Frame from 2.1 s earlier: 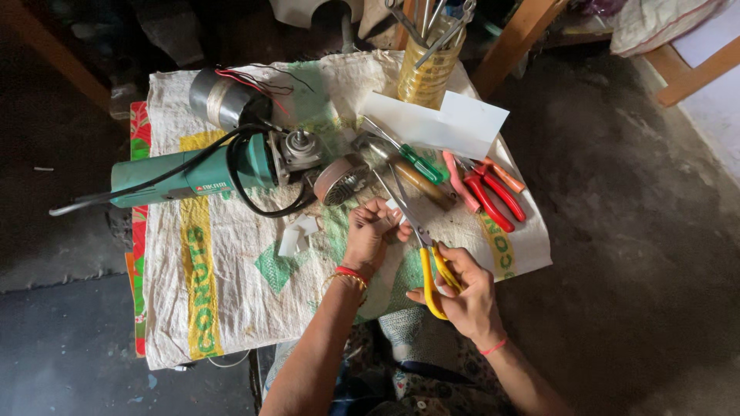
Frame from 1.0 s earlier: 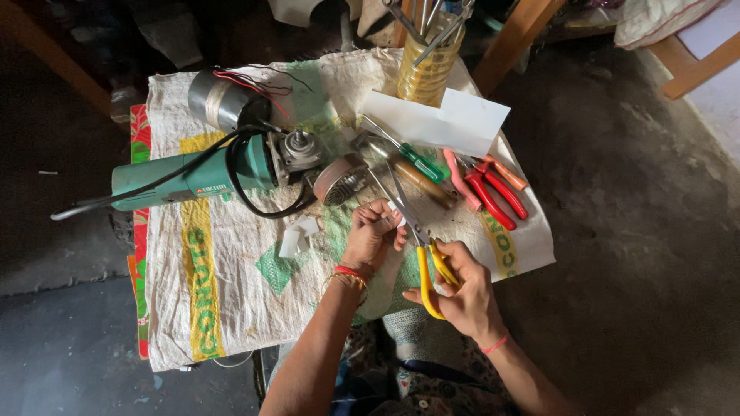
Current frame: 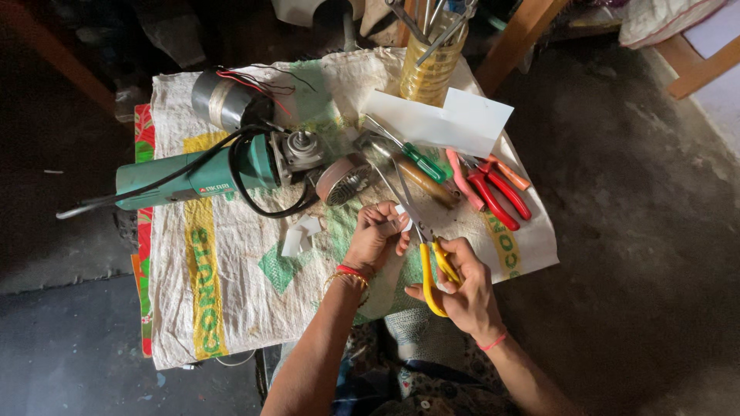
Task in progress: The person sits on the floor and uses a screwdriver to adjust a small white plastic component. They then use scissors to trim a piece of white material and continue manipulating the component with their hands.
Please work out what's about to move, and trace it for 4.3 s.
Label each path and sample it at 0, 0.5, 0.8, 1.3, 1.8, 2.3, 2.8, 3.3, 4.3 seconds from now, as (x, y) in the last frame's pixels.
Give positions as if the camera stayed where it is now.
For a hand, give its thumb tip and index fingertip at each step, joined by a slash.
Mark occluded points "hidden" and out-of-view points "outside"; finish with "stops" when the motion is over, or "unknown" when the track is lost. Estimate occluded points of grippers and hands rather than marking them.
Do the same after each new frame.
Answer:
yellow-handled scissors: (425, 242) (426, 240) (424, 242) (417, 242) (414, 236) (451, 168) (449, 181) (470, 163) (475, 167)
left hand: (406, 217)/(403, 222) (406, 213)/(410, 219) (403, 210)/(410, 223) (404, 210)/(407, 223) (400, 207)/(403, 220) (404, 206)/(417, 214) (392, 215)/(413, 197) (403, 212)/(410, 215) (399, 207)/(404, 204)
right hand: (416, 288)/(432, 256) (412, 289)/(433, 248) (408, 291)/(433, 249) (404, 287)/(426, 259) (413, 282)/(417, 253) (435, 207)/(458, 180) (449, 217)/(462, 192) (473, 201)/(478, 190) (408, 215)/(409, 213)

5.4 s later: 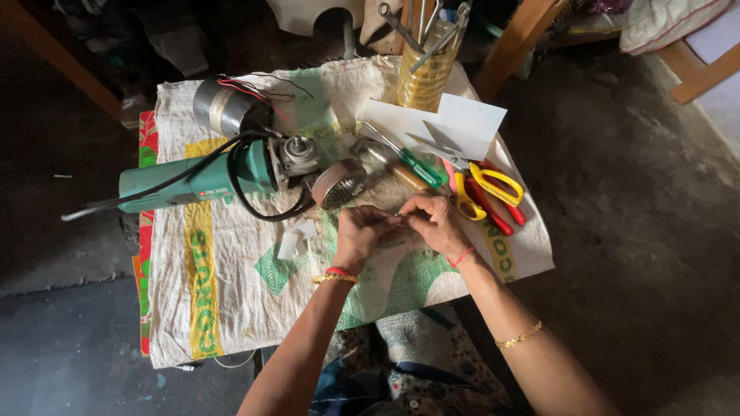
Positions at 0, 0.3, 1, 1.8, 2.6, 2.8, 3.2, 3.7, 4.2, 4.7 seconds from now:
left hand: (396, 222)/(394, 220) (400, 221)/(394, 221) (392, 219)/(393, 221) (396, 221)/(394, 219) (398, 222)/(395, 222) (397, 222)/(394, 222) (400, 234)/(389, 218) (395, 226)/(395, 216) (385, 215)/(385, 209) (386, 212)/(377, 219)

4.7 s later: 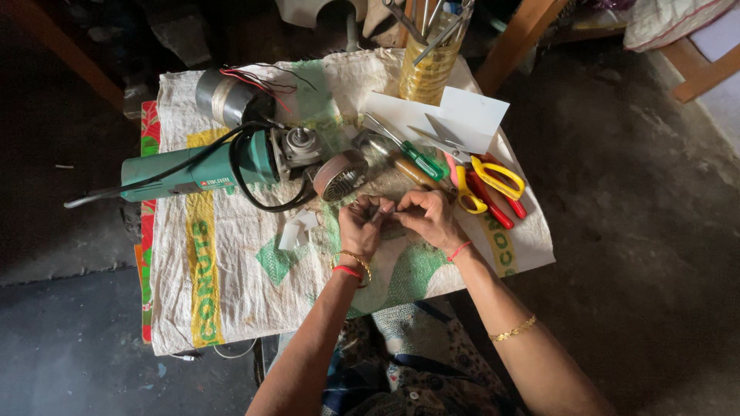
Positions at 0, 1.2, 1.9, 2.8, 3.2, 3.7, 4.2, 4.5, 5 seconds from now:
yellow-handled scissors: (467, 162) (467, 162) (467, 162) (475, 174) (462, 222) (461, 220) (473, 221) (480, 231) (475, 226)
small white plastic piece: (392, 213) hidden hidden hidden (351, 209) stops
left hand: (389, 204)/(380, 211) (389, 210)/(389, 203) (389, 216)/(390, 206) (387, 227)/(382, 222) (398, 235)/(376, 225) (384, 237)/(387, 225) (377, 246)/(388, 226) (379, 251)/(388, 224) (391, 255)/(397, 227)
right hand: (397, 217)/(402, 212) (411, 220)/(405, 206) (413, 222)/(404, 201) (449, 158)/(435, 130) (443, 218)/(432, 205) (434, 215)/(423, 200) (435, 215)/(425, 206) (427, 219)/(422, 216) (422, 219)/(413, 212)

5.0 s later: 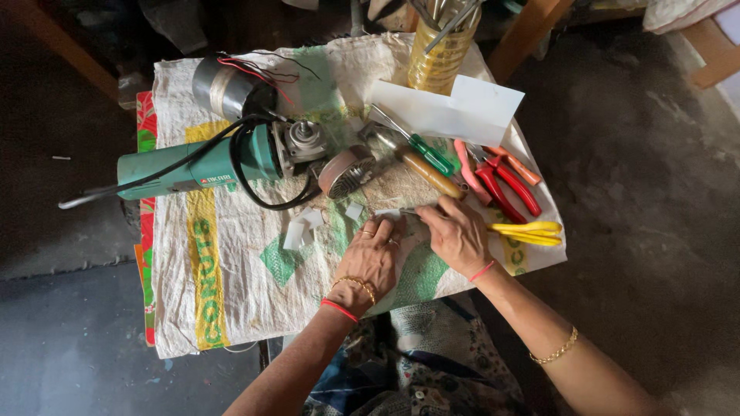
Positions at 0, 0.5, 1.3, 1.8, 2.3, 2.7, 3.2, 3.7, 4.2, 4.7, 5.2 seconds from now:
left hand: (394, 255)/(401, 226) (391, 253)/(393, 236) (396, 258)/(407, 234) (396, 263)/(408, 236) (393, 253)/(407, 226) (392, 254)/(395, 239) (389, 245)/(384, 216) (392, 244)/(374, 187) (383, 248)/(372, 190) (381, 245)/(375, 190) (380, 247)/(380, 191)
right hand: (427, 217)/(418, 211) (427, 215)/(418, 212) (422, 216)/(419, 215) (429, 213)/(424, 212) (423, 214)/(419, 212) (424, 212)/(419, 210) (430, 220)/(418, 214) (426, 222)/(421, 221) (425, 225)/(419, 223) (427, 225)/(421, 224) (426, 230)/(422, 229)

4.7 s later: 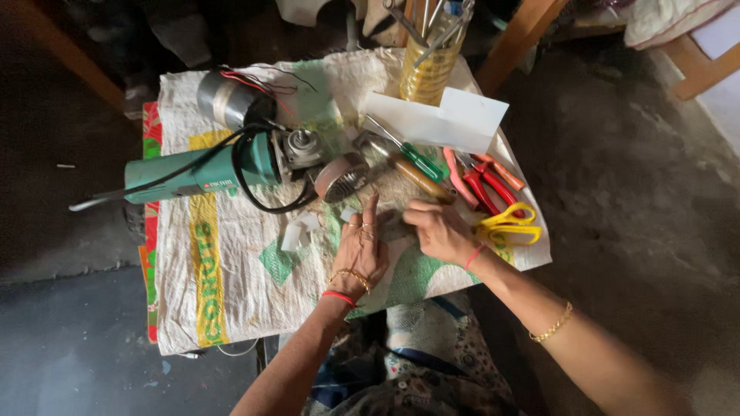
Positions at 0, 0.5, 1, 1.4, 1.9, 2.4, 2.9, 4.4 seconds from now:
yellow-handled scissors: (462, 224) (466, 229) (460, 239) stops
small white plastic piece: (348, 214) (348, 214) (362, 213) (373, 212) (386, 211) (390, 210) stops
left hand: (376, 243)/(370, 189) (375, 244)/(375, 190) (355, 238)/(349, 196) (376, 224)/(378, 212) (380, 212)/(382, 209) (386, 216)/(384, 215) stops
right hand: (421, 223)/(415, 223) (420, 229)/(416, 227) (399, 219)/(387, 200) (405, 220)/(398, 211) (393, 216)/(397, 216) stops

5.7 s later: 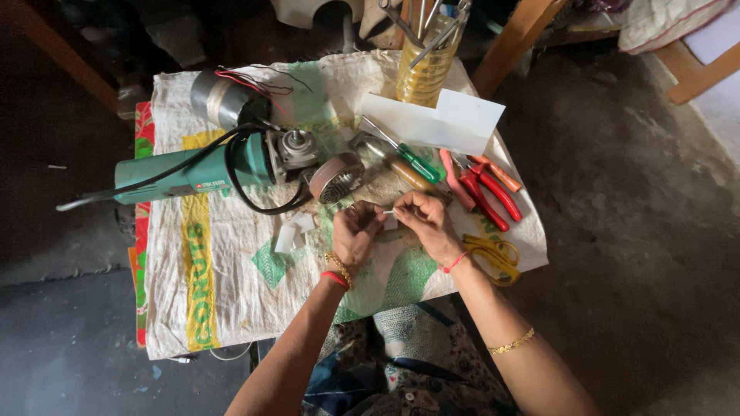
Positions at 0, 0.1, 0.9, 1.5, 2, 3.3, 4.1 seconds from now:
yellow-handled scissors: (459, 242) (459, 242) (459, 242) (459, 242) (459, 242) (476, 233) (473, 232)
small white plastic piece: (388, 211) (387, 211) hidden hidden hidden (344, 215) (344, 215)
left hand: (383, 216)/(383, 214) (382, 216)/(384, 213) (383, 218)/(381, 214) (377, 209)/(374, 208) (376, 217)/(377, 208) (408, 262)/(401, 230) (407, 264)/(404, 238)
right hand: (396, 212)/(395, 214) (396, 214)/(394, 216) (393, 223)/(391, 223) (404, 223)/(395, 205) (404, 225)/(397, 212) (431, 231)/(418, 225) (429, 227)/(424, 227)

